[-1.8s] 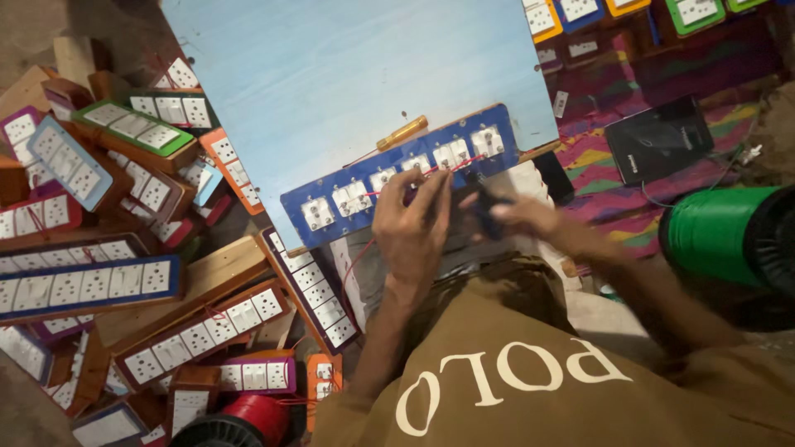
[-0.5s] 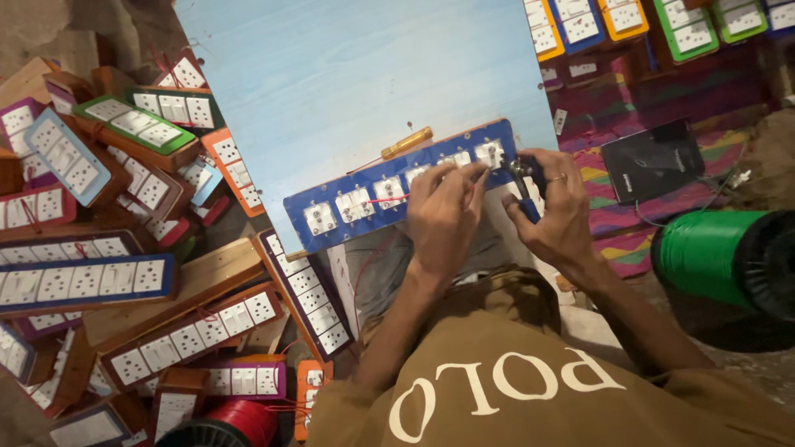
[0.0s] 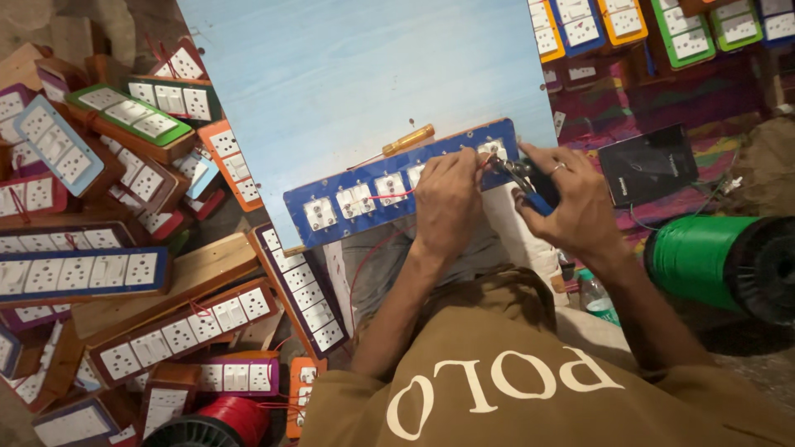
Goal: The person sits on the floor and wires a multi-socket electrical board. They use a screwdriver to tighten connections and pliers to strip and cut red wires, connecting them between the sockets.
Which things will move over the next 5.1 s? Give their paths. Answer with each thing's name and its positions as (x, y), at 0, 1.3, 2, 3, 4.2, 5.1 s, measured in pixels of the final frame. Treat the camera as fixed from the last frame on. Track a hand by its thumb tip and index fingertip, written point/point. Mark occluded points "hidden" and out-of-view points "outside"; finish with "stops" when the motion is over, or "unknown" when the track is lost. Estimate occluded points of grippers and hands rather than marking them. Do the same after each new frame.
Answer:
blue-handled wire stripper pliers: (524, 180) (397, 67) stops
yellow-handled screwdriver: (397, 145) (504, 88) (503, 176) (524, 146) (494, 167) (494, 175)
red wire: (447, 174) (426, 182) (445, 177) (439, 182) (425, 185) (420, 187)
left hand: (488, 165)/(478, 166) (479, 161)/(456, 160) (465, 182)/(463, 155) (470, 187)/(460, 158) (472, 178)/(453, 174) (454, 186)/(438, 172)
right hand: (520, 200)/(522, 144) (507, 73)/(515, 56) (488, 177)/(488, 163) (542, 133)/(540, 113) (511, 173)/(500, 164) (486, 169)/(503, 147)

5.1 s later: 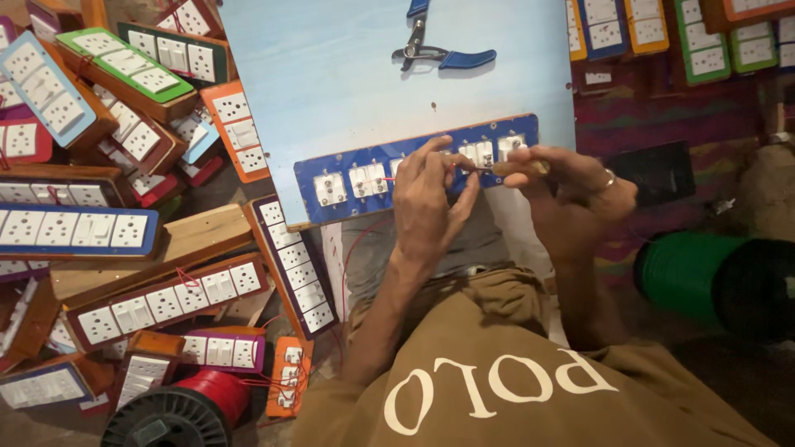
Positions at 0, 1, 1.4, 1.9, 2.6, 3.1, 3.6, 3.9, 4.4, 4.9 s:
blue-handled wire stripper pliers: (430, 47) (430, 47) (430, 47) (430, 47) (430, 47) (430, 47) (430, 47) (430, 47) (433, 30) (546, 133)
yellow-handled screwdriver: (522, 168) (499, 166) (496, 168) (495, 166) (507, 173) (510, 182) (505, 188) (435, 118) (441, 130) (441, 130)
red wire: (437, 174) (437, 174) (437, 173) (436, 171) (442, 176) (446, 177) (446, 175) (446, 167) (437, 177) (416, 185)
left hand: (472, 176)/(459, 160) (450, 212)/(462, 176) (460, 198)/(463, 172) (452, 189)/(459, 165) (475, 176)/(453, 164) (477, 182)/(458, 169) (484, 183)/(464, 159) (477, 175)/(472, 156) (477, 174)/(467, 157) (409, 199)/(395, 190)
right hand: (511, 161)/(533, 140) (506, 174)/(501, 176) (510, 174)/(504, 177) (524, 158)/(508, 163) (498, 188)/(515, 166) (499, 193)/(511, 165) (499, 196)/(523, 168) (448, 95)/(458, 72) (437, 91)/outside (557, 150)/(529, 165)

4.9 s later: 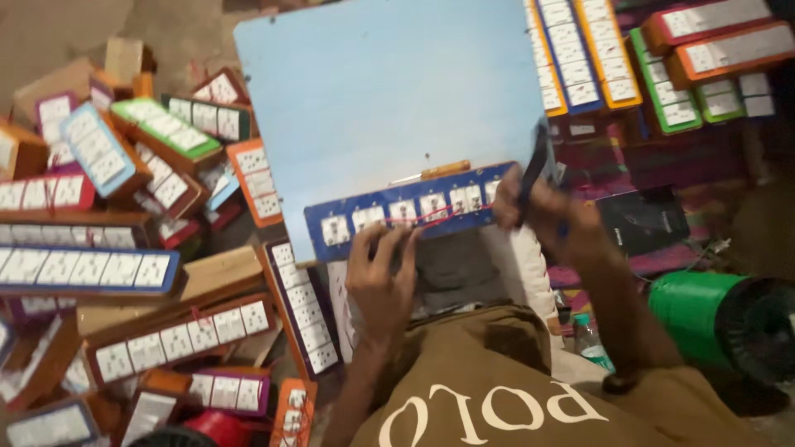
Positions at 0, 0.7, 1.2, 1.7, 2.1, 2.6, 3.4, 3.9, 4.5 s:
blue-handled wire stripper pliers: (534, 174) (445, 254) (471, 265) (498, 247) (522, 227) (511, 228) (509, 227) (492, 138) (441, 94)
yellow-handled screwdriver: (436, 171) (436, 171) (436, 171) (436, 171) (436, 171) (436, 171) (436, 171) (436, 171) (498, 130)
red wire: (422, 222) (439, 219) (440, 227) (442, 229) (441, 225) (454, 215) (455, 216) (447, 215) (434, 209)
left hand: (417, 235)/(404, 227) (432, 232)/(421, 227) (437, 255)/(434, 246) (454, 254)/(437, 295) (437, 232)/(430, 220) (468, 208)/(460, 206) (494, 223)/(461, 214) (469, 227)/(438, 222) (439, 213)/(423, 215)
right hand: (545, 188)/(522, 202) (439, 275)/(428, 256) (464, 278)/(464, 247) (484, 269)/(471, 250) (501, 244)/(510, 218) (506, 251)/(511, 189) (510, 249)/(515, 178) (478, 160)/(499, 101) (484, 138)/(494, 109)

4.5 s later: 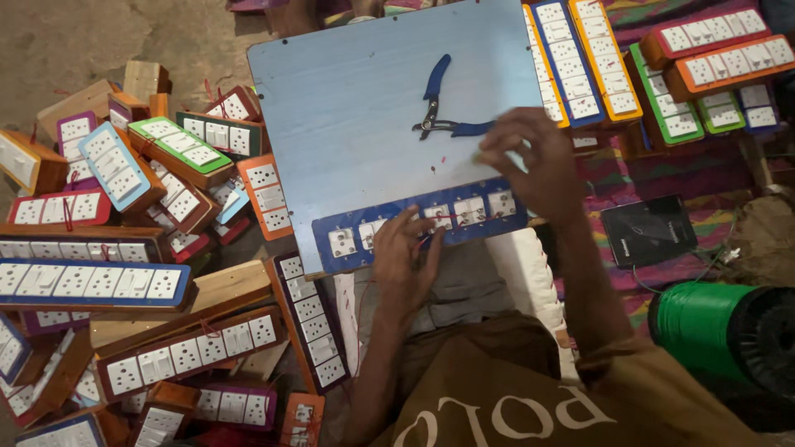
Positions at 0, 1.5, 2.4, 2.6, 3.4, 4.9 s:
yellow-handled screwdriver: (499, 151) (536, 195) (474, 240) (470, 243) (461, 229) (448, 239)
left hand: (440, 230)/(424, 232) (443, 226)/(426, 228) (426, 232)/(423, 231) (424, 234)/(424, 228) (430, 239)/(424, 222) (420, 241)/(431, 225)
right hand: (485, 159)/(495, 131) (526, 196)/(522, 175) (449, 237)/(455, 229) (448, 238)/(450, 227) (444, 247)/(446, 206) (453, 253)/(443, 240)

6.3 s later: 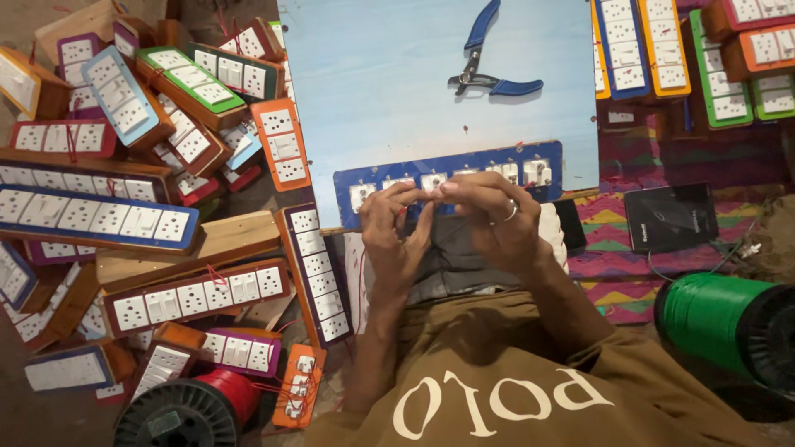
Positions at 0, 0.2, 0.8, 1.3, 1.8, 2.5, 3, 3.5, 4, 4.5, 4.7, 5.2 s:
blue-handled wire stripper pliers: (483, 70) (483, 70) (483, 70) (483, 70) (483, 70) (483, 70) (483, 70) (483, 70) (474, 67) (626, 92) (468, 228) (433, 247)
yellow-handled screwdriver: hidden hidden hidden hidden (446, 198) hidden hidden (448, 225) (450, 147) stops
red wire: (425, 199) (421, 202) (420, 203) (417, 194) (421, 195) (421, 193) (435, 191) (443, 185) (444, 192) (449, 193) (428, 202) (415, 205)
left hand: (431, 203)/(416, 201) (426, 203)/(418, 200) (428, 205)/(419, 199) (415, 214)/(413, 205) (410, 224)/(417, 198) (418, 208)/(417, 191) (417, 224)/(429, 186) (429, 214)/(426, 190) (434, 199)/(425, 188) (438, 194)/(428, 183) (409, 217)/(401, 208) (403, 223)/(394, 215)
right hand: (457, 192)/(451, 182) (441, 214)/(435, 202) (442, 216)/(423, 214) (441, 220)/(432, 214) (455, 198)/(449, 204) (447, 209)/(433, 201) (455, 215)/(435, 205) (455, 222)/(457, 208) (470, 87)/(468, 36) (626, 110)/(571, 135) (487, 246)/(454, 241) (418, 262)/(427, 252)

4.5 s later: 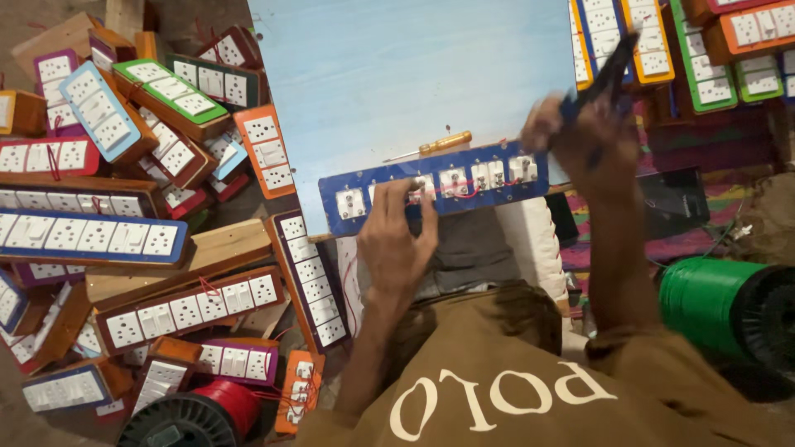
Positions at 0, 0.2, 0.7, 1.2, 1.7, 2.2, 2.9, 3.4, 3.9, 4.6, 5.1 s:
blue-handled wire stripper pliers: (602, 89) (457, 227) (420, 249) (443, 255) (454, 220) (456, 215) (469, 126) (431, 79) stops
yellow-handled screwdriver: (435, 145) (435, 145) (435, 145) (435, 145) (435, 145) (435, 145) (435, 145) (479, 129) (423, 216) (423, 223) (429, 193)
red wire: (435, 195) (415, 204) (402, 208) (412, 207) (423, 201) (423, 203) (412, 201) (405, 199) stops
left hand: (425, 197)/(413, 186) (397, 220)/(388, 211) (391, 226)/(381, 219) (422, 243)/(415, 256) (403, 216)/(408, 200) (418, 214)/(414, 203) (433, 213)/(390, 215) (399, 203)/(381, 211) (384, 203)/(375, 201) (383, 203)/(378, 196) (392, 208)/(369, 215)
right hand: (600, 107)/(550, 133) (475, 245)/(443, 242) (410, 264)/(418, 254) (432, 276)/(426, 249) (459, 241)/(466, 180) (460, 239)/(457, 173) (452, 151)/(480, 91) (489, 109)/(482, 105) (404, 215)/(404, 196) (412, 213)/(409, 201) (436, 188)/(438, 156)

